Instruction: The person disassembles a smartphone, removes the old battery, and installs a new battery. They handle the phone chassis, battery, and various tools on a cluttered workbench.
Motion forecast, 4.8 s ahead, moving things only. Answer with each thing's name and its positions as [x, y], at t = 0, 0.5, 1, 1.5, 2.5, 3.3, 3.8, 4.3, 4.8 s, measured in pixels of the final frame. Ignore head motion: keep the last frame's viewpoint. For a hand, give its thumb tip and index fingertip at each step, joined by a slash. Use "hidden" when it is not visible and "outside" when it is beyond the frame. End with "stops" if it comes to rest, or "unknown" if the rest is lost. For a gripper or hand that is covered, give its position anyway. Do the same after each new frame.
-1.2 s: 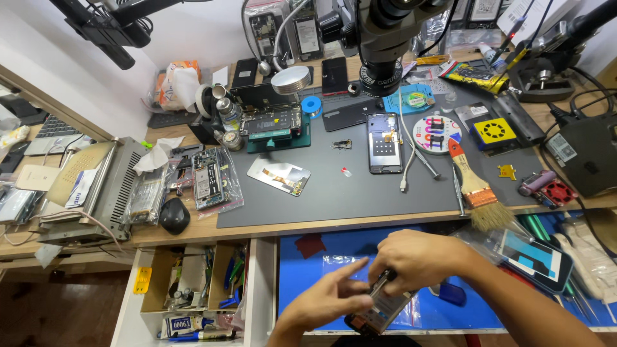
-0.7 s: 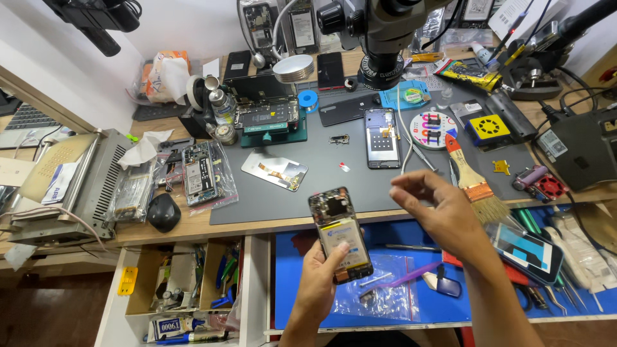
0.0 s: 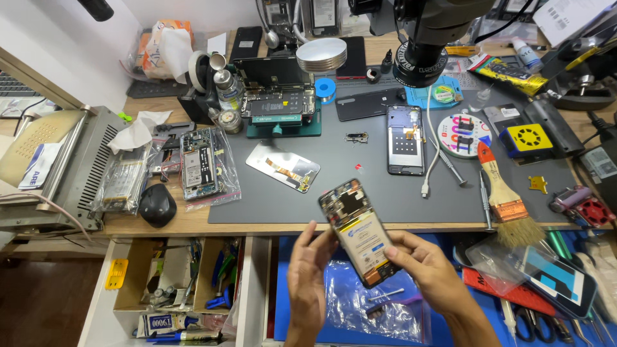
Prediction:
open smartphone chassis with battery: [361, 232] [270, 262] [278, 262] [258, 273] [246, 275] [287, 260] [308, 255] [317, 252] [318, 247]
paintbrush with orange-tipped handle: [503, 196] [503, 196] [514, 187] [375, 261] [357, 223] [469, 251] [493, 204] [493, 198] [493, 198]
black phone back frame: [405, 140] [405, 140] [405, 140] [405, 140] [405, 140] [405, 140] [405, 140] [402, 140] [363, 205]
slim silver screwdriver: [484, 200] [484, 200] [484, 200] [484, 200] [484, 200] [484, 200] [473, 199] [464, 199] [452, 199]
small red scrap: [359, 167] [359, 167] [359, 167] [363, 212] hidden hidden hidden hidden hidden
left hand: [311, 251]/[311, 224] [283, 255]/[291, 236] [290, 256]/[298, 235] [272, 264]/[278, 244] [259, 267]/[266, 244] [301, 256]/[297, 229] [323, 249]/[322, 226] [332, 247]/[330, 220] [334, 246]/[332, 215]
right hand: [386, 250]/[372, 237] [472, 171]/[469, 155] [520, 186]/[525, 176] [385, 277]/[360, 261] [364, 240]/[354, 234] [491, 277]/[450, 244] [522, 230]/[489, 192] [421, 149]/[433, 155] [394, 210]/[397, 220]

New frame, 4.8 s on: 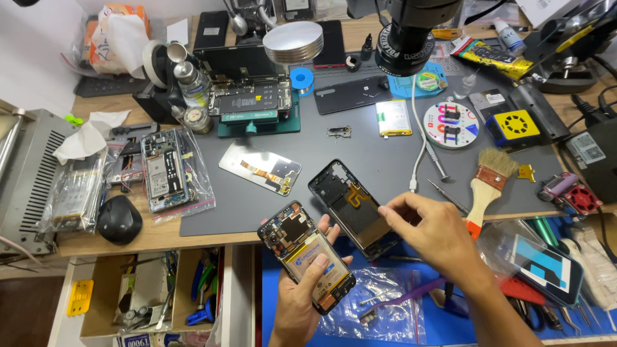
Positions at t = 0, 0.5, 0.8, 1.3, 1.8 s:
open smartphone chassis with battery: [307, 257] [305, 253] [317, 245] [306, 242] [313, 238]
black phone back frame: [353, 209] [354, 209] [349, 217] [336, 226] [347, 226]
left hand: [325, 256]/[320, 221] [322, 250]/[320, 216] [334, 246]/[331, 213] [339, 253]/[347, 224] [349, 244]/[325, 212]
right hand: [386, 212]/[389, 221] [381, 226]/[368, 211] [360, 251]/[355, 213] [352, 268]/[347, 231] [362, 251]/[363, 229]

